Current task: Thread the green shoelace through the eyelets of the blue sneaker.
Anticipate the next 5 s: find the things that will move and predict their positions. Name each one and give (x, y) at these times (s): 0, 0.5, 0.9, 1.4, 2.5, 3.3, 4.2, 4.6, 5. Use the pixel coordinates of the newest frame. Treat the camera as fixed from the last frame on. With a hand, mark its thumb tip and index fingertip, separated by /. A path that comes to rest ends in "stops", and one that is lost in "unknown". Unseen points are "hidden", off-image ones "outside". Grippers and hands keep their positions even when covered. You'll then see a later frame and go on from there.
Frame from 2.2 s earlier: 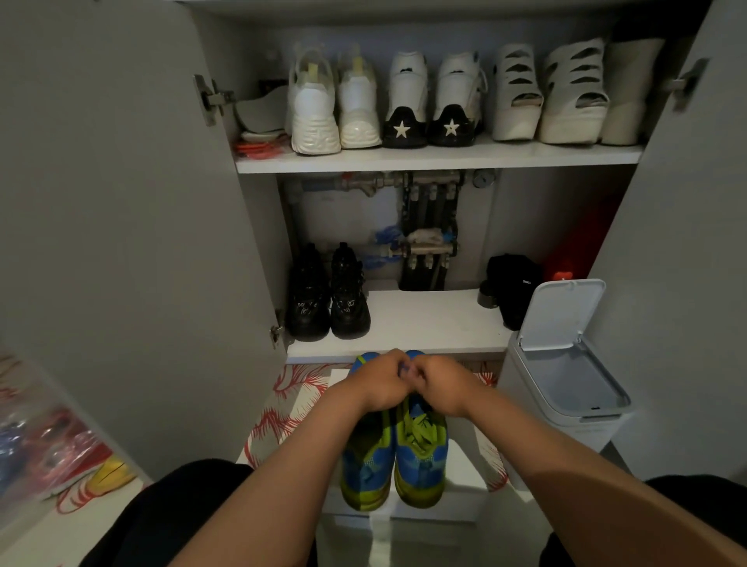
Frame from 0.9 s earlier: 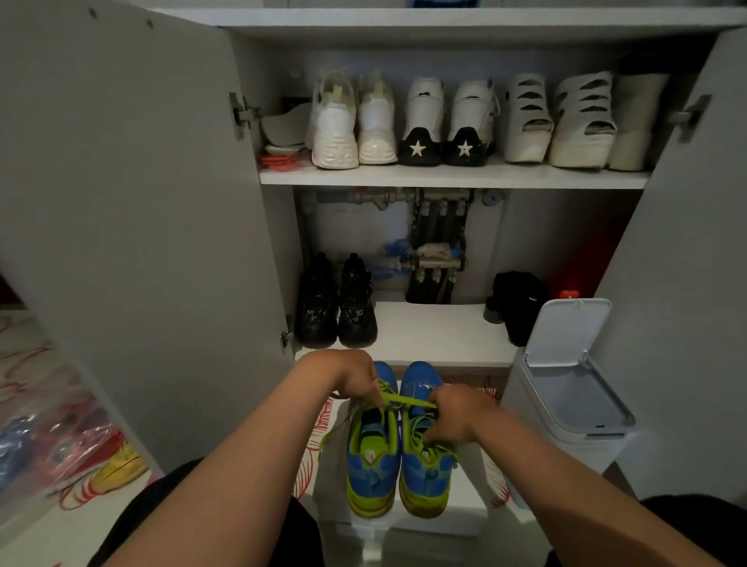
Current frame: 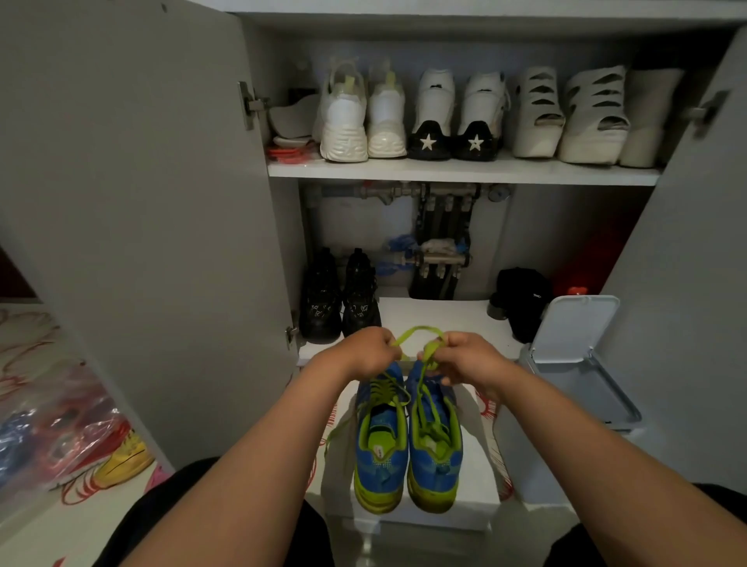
green shoelace: (427, 348) (442, 337) (397, 342) (437, 315) (431, 328) (466, 345) (454, 373) (442, 380) (439, 387)
left hand: (399, 353)/(390, 358) (430, 338)/(432, 345) (388, 300)/(393, 309) (400, 323)/(400, 335) (416, 327)/(433, 316) (423, 371)/(428, 372) (433, 386)/(434, 385) stops
right hand: (428, 356)/(426, 355) (428, 329)/(422, 338) (400, 359)/(390, 380) (465, 305)/(450, 309) (440, 330)/(428, 327) (473, 314)/(463, 318) (460, 375)/(458, 379) (457, 379)/(452, 380) (449, 381)/(447, 383)

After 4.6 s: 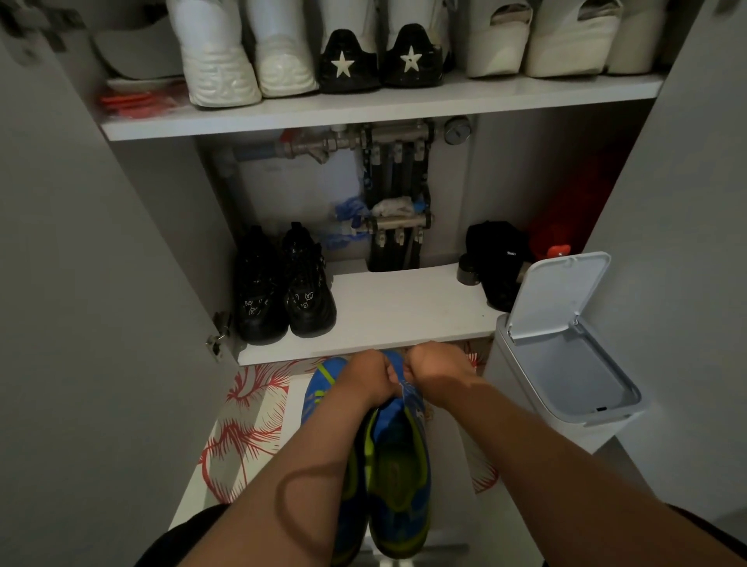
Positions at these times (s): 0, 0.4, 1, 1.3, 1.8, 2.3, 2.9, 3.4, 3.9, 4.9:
green shoelace: (404, 380) (400, 389) (400, 385) (388, 381) (363, 343) (370, 334) (386, 345) (401, 387) (383, 380) (380, 392)
left hand: (392, 387)/(395, 389) (388, 386)/(394, 393) (392, 372)/(384, 377) (368, 372)/(365, 371) (326, 323)/(330, 330) (362, 368)/(358, 360) (389, 396)/(381, 386) (378, 394)/(369, 396) (371, 391)/(369, 390) (371, 389)/(370, 394)
right hand: (421, 377)/(416, 378) (412, 380)/(410, 382) (408, 374)/(414, 385) (401, 385)/(408, 377) (396, 384)/(387, 351) (368, 330)/(359, 347) (364, 270)/(348, 263) (391, 357)/(389, 370) (399, 377)/(398, 379) (392, 382)/(397, 375)

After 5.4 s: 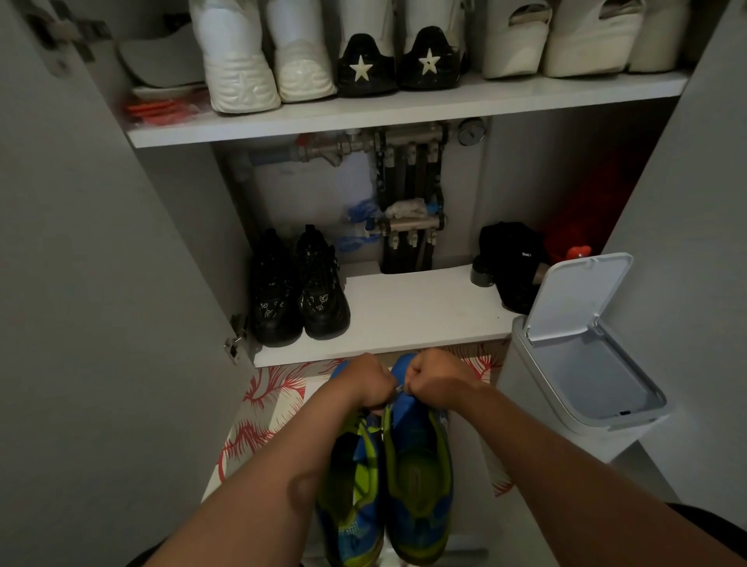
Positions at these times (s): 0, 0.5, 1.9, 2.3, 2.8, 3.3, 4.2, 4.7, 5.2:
green shoelace: (399, 389) (398, 388) (378, 367) (385, 389) (371, 379) (332, 354) (397, 393) (407, 392) (381, 383)
left hand: (391, 395)/(391, 398) (382, 395)/(395, 392) (343, 341)/(348, 340) (363, 356)/(362, 357) (320, 354)/(319, 349) (257, 292)/(262, 306) (335, 261)/(348, 277) (371, 382)/(388, 372) (343, 361)/(336, 354)
right hand: (415, 382)/(413, 393) (417, 378)/(413, 390) (417, 397)/(407, 390) (406, 409)/(398, 379) (410, 408)/(405, 372) (409, 406)/(403, 374) (427, 364)/(434, 371) (420, 368)/(409, 355) (419, 397)/(403, 369)

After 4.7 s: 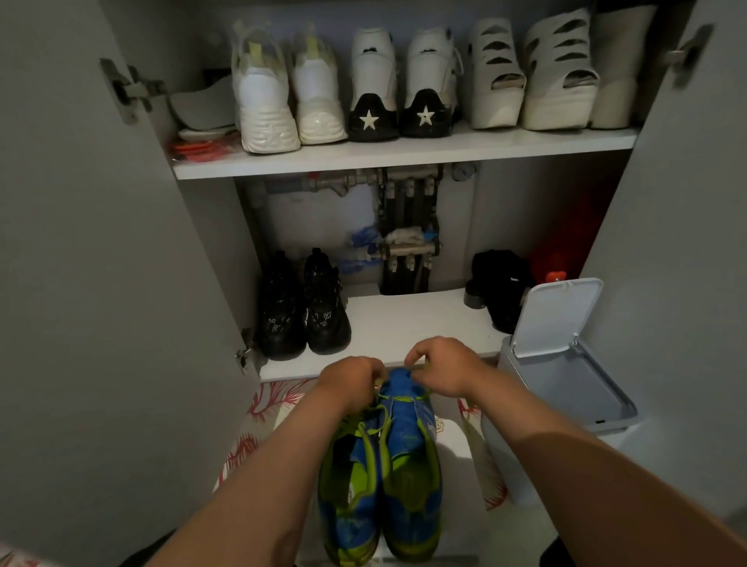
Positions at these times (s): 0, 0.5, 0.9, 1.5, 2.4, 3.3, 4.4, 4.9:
green shoelace: (403, 397) (380, 391) (374, 394) (382, 395) (402, 315) (365, 179) (417, 390) (402, 393)
left hand: (370, 388)/(386, 380) (346, 369)/(339, 364) (345, 366)/(342, 372) (336, 341)/(329, 351) (341, 235)/(339, 184) outside (349, 357)/(349, 358) (394, 398)/(378, 394)
right hand: (415, 376)/(405, 365) (414, 404)/(400, 379) (407, 404)/(404, 378) (406, 373)/(420, 382) (393, 246)/(385, 270) outside (416, 347)/(415, 356) (405, 388)/(402, 387)

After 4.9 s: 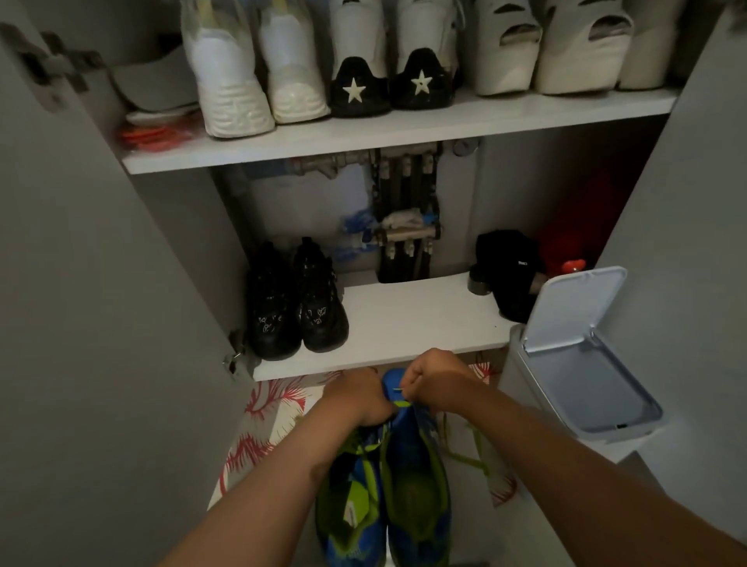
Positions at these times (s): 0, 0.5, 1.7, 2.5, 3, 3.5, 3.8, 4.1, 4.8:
green shoelace: (404, 402) (411, 405) (396, 407) (393, 391) (389, 381) (388, 380) (385, 405) (374, 404) (399, 408)
blue and green sneaker: (414, 472) (422, 471) (422, 480) stops
left hand: (396, 409)/(378, 403) (401, 415)/(395, 415) (375, 383)/(377, 387) (392, 364)/(392, 384) (370, 366)/(380, 361) (373, 348)/(383, 363) (357, 339)/(362, 350) (309, 379)/(305, 375) (381, 411)/(373, 407)
right hand: (407, 396)/(403, 395) (426, 409)/(428, 406) (418, 406)/(424, 411) (383, 350)/(382, 358) (381, 372)/(385, 384) (392, 351)/(394, 367) (418, 377)/(398, 373) (429, 386)/(404, 384) (419, 427)/(398, 384)

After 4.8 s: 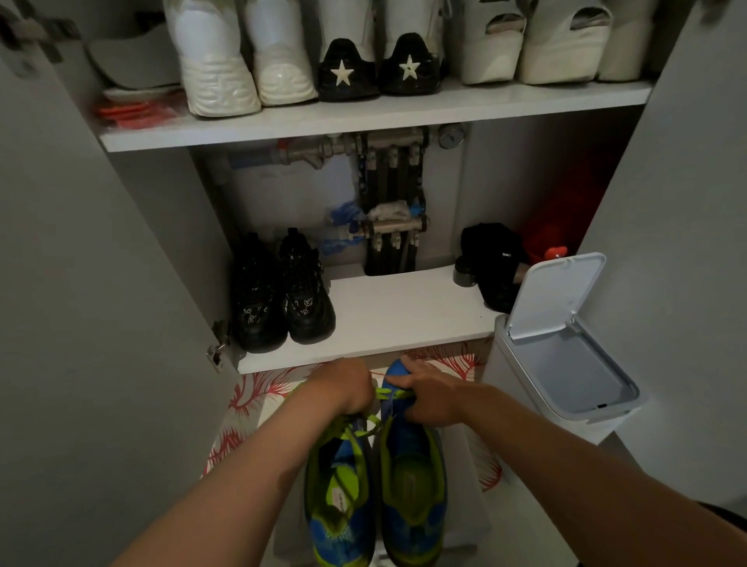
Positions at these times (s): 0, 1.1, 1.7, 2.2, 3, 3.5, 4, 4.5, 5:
green shoelace: (388, 394) (354, 406) (362, 354) (369, 370) (362, 345) (378, 368) (370, 364) (390, 379) (398, 395)
left hand: (370, 397)/(362, 394) (334, 391)/(317, 407) (327, 286)/(346, 285) (381, 340)/(372, 369) (281, 335)/(286, 338) (371, 350)/(363, 369) (332, 353)/(325, 355) (393, 353)/(393, 366) (383, 384)/(390, 391)
right hand: (408, 413)/(387, 372) (342, 373)/(351, 386) (359, 344)/(355, 356) (382, 334)/(346, 326) (436, 377)/(445, 380) (378, 368)/(392, 390) (389, 360)/(404, 376) (394, 360)/(403, 371) (416, 405)/(428, 411)

